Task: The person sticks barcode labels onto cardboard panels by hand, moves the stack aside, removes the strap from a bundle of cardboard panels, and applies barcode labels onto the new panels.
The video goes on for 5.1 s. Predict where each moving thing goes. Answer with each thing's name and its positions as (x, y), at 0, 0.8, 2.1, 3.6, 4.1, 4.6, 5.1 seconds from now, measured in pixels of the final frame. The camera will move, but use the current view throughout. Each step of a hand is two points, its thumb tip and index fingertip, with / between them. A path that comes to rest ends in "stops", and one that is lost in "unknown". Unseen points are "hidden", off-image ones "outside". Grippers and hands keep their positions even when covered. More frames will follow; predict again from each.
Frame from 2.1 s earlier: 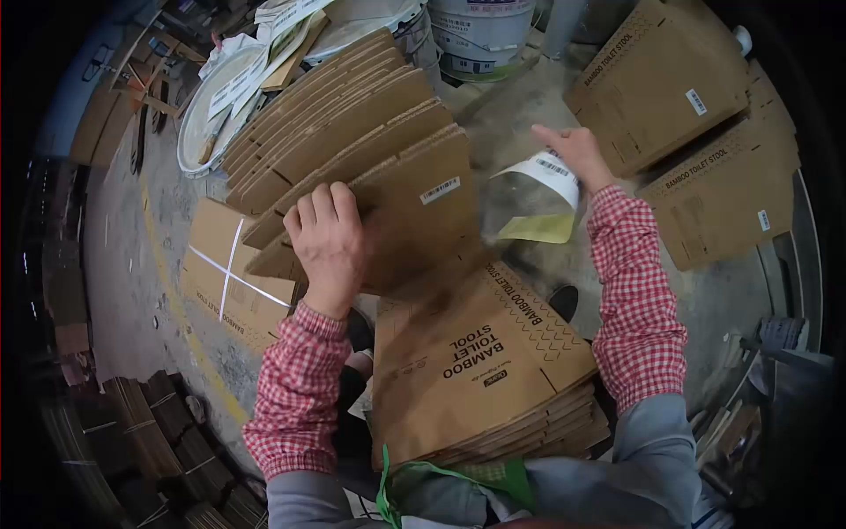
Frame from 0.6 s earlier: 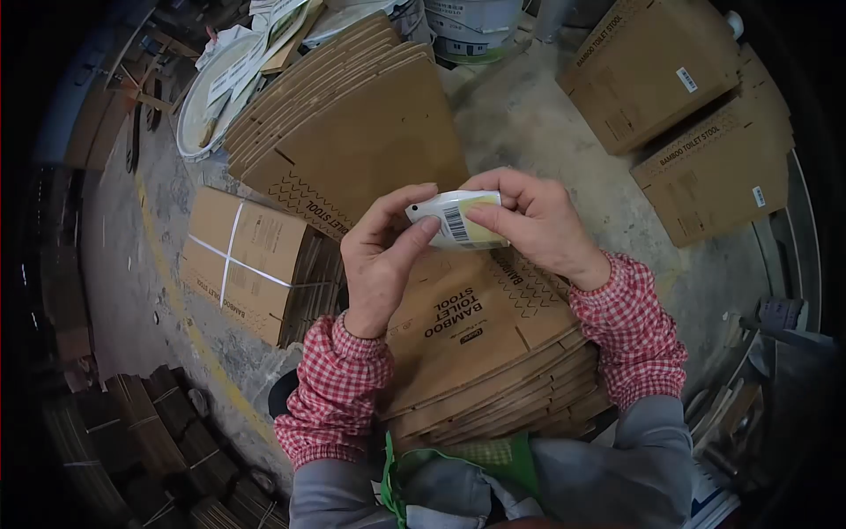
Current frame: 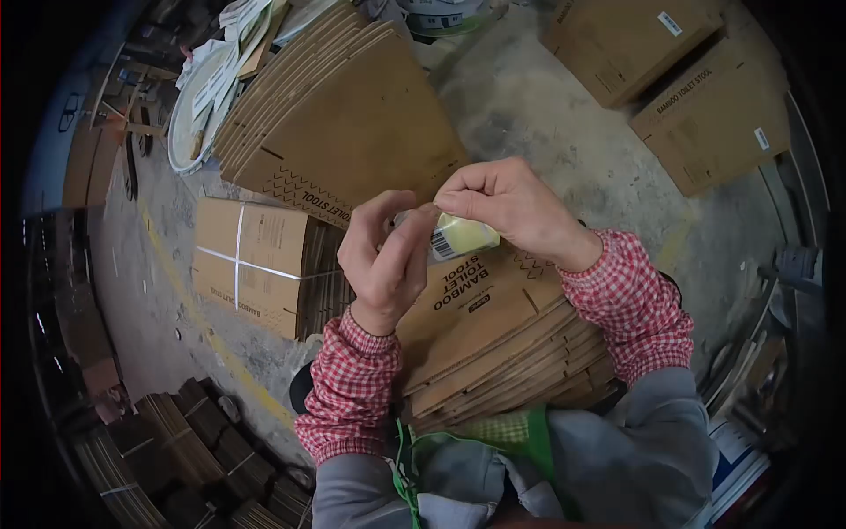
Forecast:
barcode label sheet with yellow backing: (460, 234) (467, 249) (454, 247) (467, 256) (523, 191) (465, 139) (458, 136)
white barcode label: hidden hidden (446, 256) (457, 257) (405, 198) (403, 98) (404, 96)
left hand: (423, 219)/(424, 210) (430, 244)/(439, 233) (426, 243)/(412, 208) (426, 247)/(435, 238) (374, 207)/(365, 196) (393, 110)/(386, 107) (394, 106)/(386, 103)
right hand: (442, 206)/(439, 215) (448, 222)/(452, 235) (443, 213)/(432, 225) (451, 210)/(449, 231) (510, 117)/(505, 120) (417, 100)/(429, 108) (420, 99)/(419, 104)

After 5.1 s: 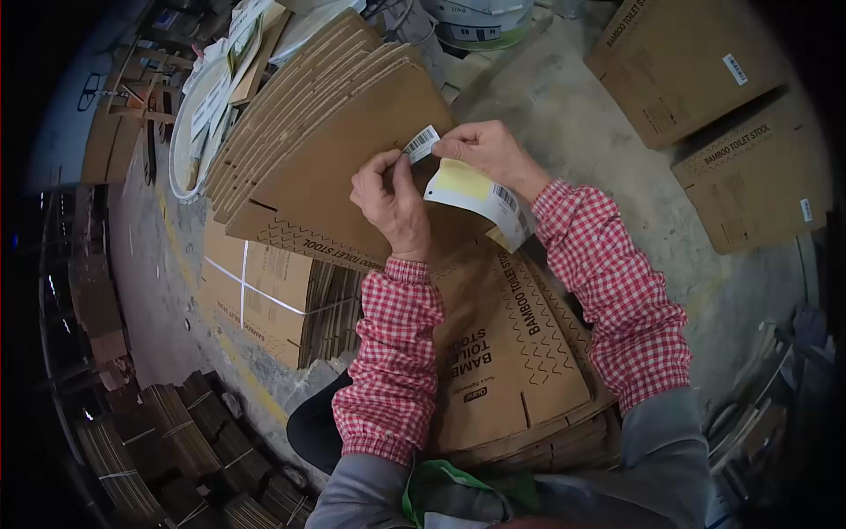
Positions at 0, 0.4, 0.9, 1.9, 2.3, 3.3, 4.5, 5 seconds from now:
barcode label sheet with yellow backing: (482, 198) (465, 197) (455, 195) (498, 181) (600, 199) (484, 269) (509, 226) (466, 171)
flat brown cardboard panel: (344, 172) (344, 172) (344, 172) (373, 180) (393, 237) (491, 337) stops
white barcode label: (420, 144) (414, 138) (414, 132) (407, 135) (453, 218) hidden hidden hidden
white barcode label: hidden hidden hidden hidden hidden hidden (423, 164) (413, 122)
left hand: (406, 159)/(397, 155) (402, 152)/(392, 147) (400, 142)/(391, 140) (333, 168)/(285, 145) (355, 266)/(335, 238) (478, 283)/(474, 258) (391, 173)/(394, 173) (396, 135)/(392, 138)
right hand: (440, 148)/(440, 151) (427, 138)/(432, 137) (424, 133)/(435, 131) (458, 119)/(469, 120) (571, 133)/(581, 152) (553, 264)/(491, 249) (466, 174)/(467, 162) (430, 122)/(433, 122)

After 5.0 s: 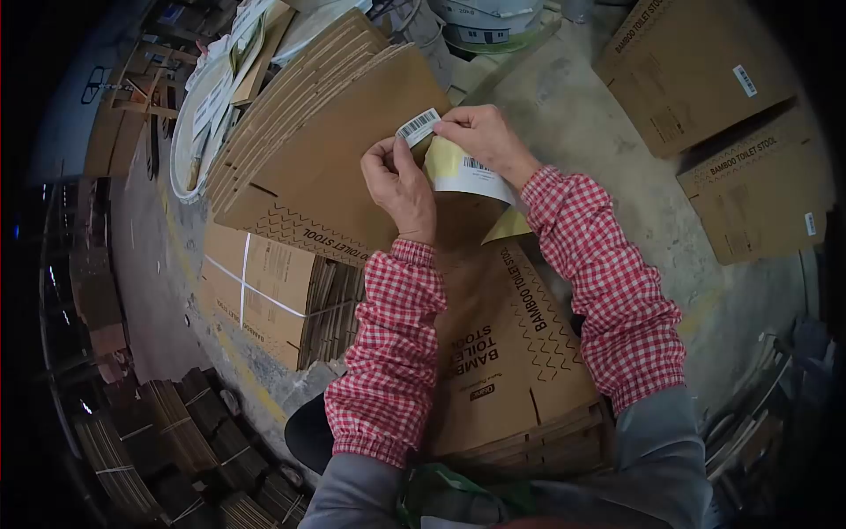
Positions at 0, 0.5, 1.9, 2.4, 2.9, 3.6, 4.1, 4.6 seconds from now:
barcode label sheet with yellow backing: (471, 179) (457, 168) (498, 197) (464, 198) (473, 229) (478, 222) (482, 208) (465, 187)
white barcode label: hidden hidden hidden hidden hidden (415, 162) (422, 153) (411, 138)
left hand: (400, 140)/(396, 142) (400, 135)/(389, 146) (469, 225)/(456, 191) (463, 248)/(455, 239) (456, 276)/(465, 266) (384, 173)/(386, 171) (393, 162)/(392, 160) (389, 152)/(389, 150)
right hand: (435, 128)/(438, 126) (425, 126)/(458, 124) (501, 164)/(487, 165) (484, 203)/(494, 216) (495, 202)/(502, 228) (450, 198)/(452, 187) (452, 172)/(456, 167) (434, 141)/(438, 142)

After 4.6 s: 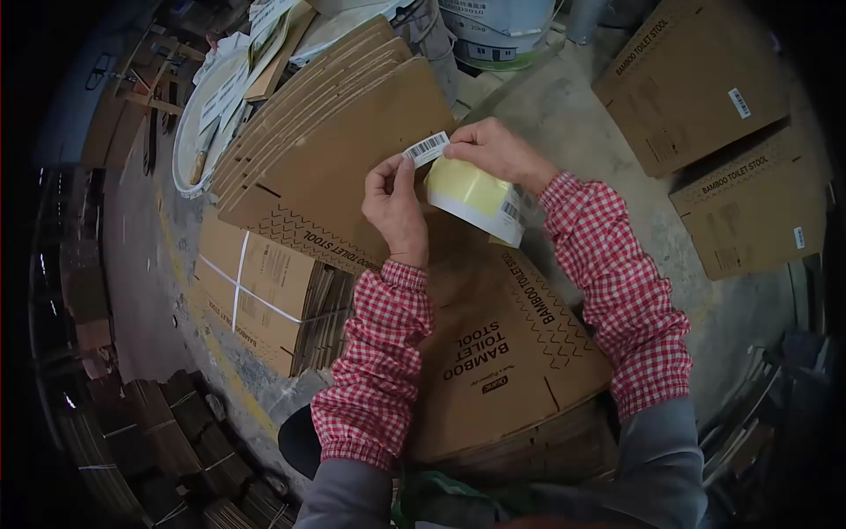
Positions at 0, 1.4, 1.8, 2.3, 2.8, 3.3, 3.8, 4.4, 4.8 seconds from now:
barcode label sheet with yellow backing: (475, 198) (463, 187) (456, 179) (456, 180) (583, 195) (515, 225) (494, 264) (490, 293) (500, 352)
flat brown cardboard panel: (346, 165) (346, 165) (346, 165) (372, 174) (402, 246) (484, 393) stops
white barcode label: (426, 148) (418, 133) (417, 131) (414, 134) (459, 213) hidden hidden hidden hidden
left hand: (404, 160)/(403, 158) (402, 145)/(398, 146) (402, 139)/(395, 148) (358, 145)/(307, 121) (382, 251)/(343, 205) (499, 244)/(476, 173) (482, 251)/(495, 235) (471, 280)/(477, 267) (470, 334)/(485, 327)
right hand: (447, 152)/(450, 154) (432, 134)/(442, 134) (426, 134)/(444, 134) (416, 135)/(458, 138) (577, 141)/(577, 147) (524, 136)/(507, 135) (513, 219)/(487, 223) (499, 254)/(476, 263) (522, 291)/(529, 320)

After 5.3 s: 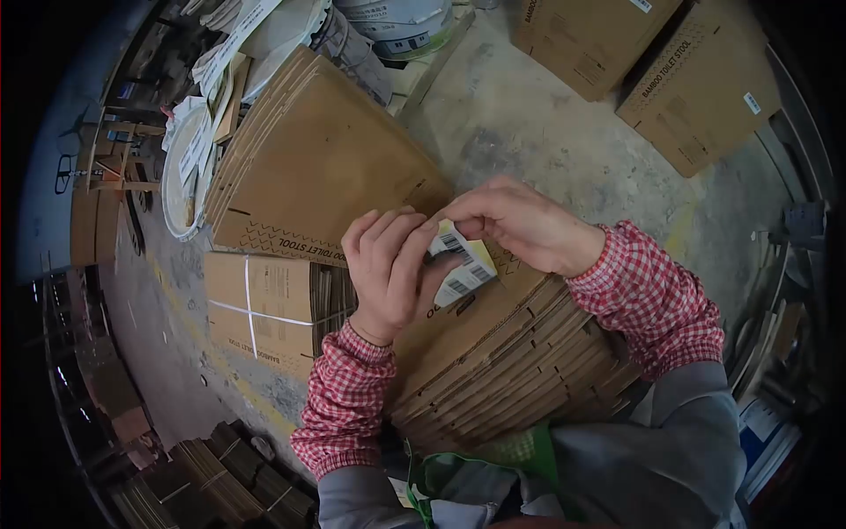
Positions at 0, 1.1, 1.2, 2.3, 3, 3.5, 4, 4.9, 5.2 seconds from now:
barcode label sheet with yellow backing: (461, 264) (470, 276) (472, 277) (479, 270) (410, 165) (394, 168) (391, 167) (404, 148) (472, 145)
flat brown cardboard panel: (330, 161) (330, 161) (330, 161) (330, 161) (330, 161) (330, 161) (330, 161) (331, 169) (336, 179)
white barcode label: hidden hidden hidden hidden (362, 148) (340, 135) (338, 131) (332, 130) (342, 137)
left hand: (446, 251)/(436, 232) (475, 273)/(451, 239) (472, 274)/(453, 236) (467, 283)/(479, 264) (346, 156)/(348, 156) (334, 144)/(328, 149) (333, 140)/(328, 145) (311, 159)/(258, 145) (309, 162)/(254, 141)
right hand: (453, 208)/(485, 231) (485, 227)/(466, 244) (487, 223)/(470, 239) (481, 229)/(469, 239) (381, 146)/(387, 144) (352, 132)/(359, 130) (347, 127)/(356, 128) (359, 118)/(394, 116) (442, 101)/(466, 104)

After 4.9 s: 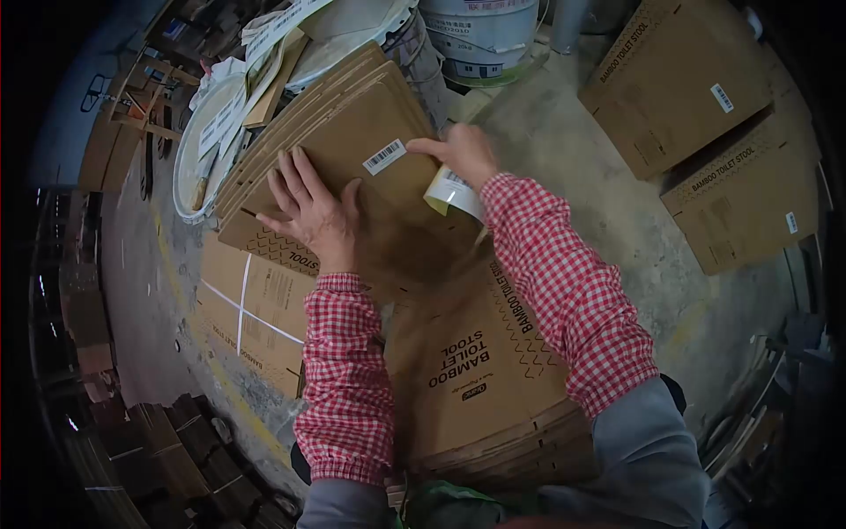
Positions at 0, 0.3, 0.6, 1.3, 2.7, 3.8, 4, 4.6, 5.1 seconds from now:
barcode label sheet with yellow backing: (455, 194) (527, 213) (579, 246) (502, 212) (462, 259) (473, 256) (447, 222) (431, 199) (428, 199)
flat brown cardboard panel: (370, 198) (373, 214) (473, 347) stops
white barcode label: (385, 156) (396, 172) hidden hidden hidden hidden hidden hidden hidden
white barcode label: hidden hidden hidden hidden hidden (404, 172) (396, 164) (391, 151) (388, 146)
left hand: (351, 181)/(295, 151) (349, 188)/(291, 149) (445, 451)/(471, 384) (493, 315)/(495, 309) (472, 338)/(477, 341) (380, 185)/(380, 185) (375, 176)/(377, 177) (374, 162)/(371, 165) (376, 156)/(371, 164)
right hand: (415, 147)/(452, 154) (512, 156)/(533, 164) (589, 183)/(579, 180) (537, 280)/(523, 259) (505, 282)/(496, 268) (424, 199)/(445, 197) (417, 171)/(421, 169) (412, 152)/(414, 150) (406, 146)/(410, 145)

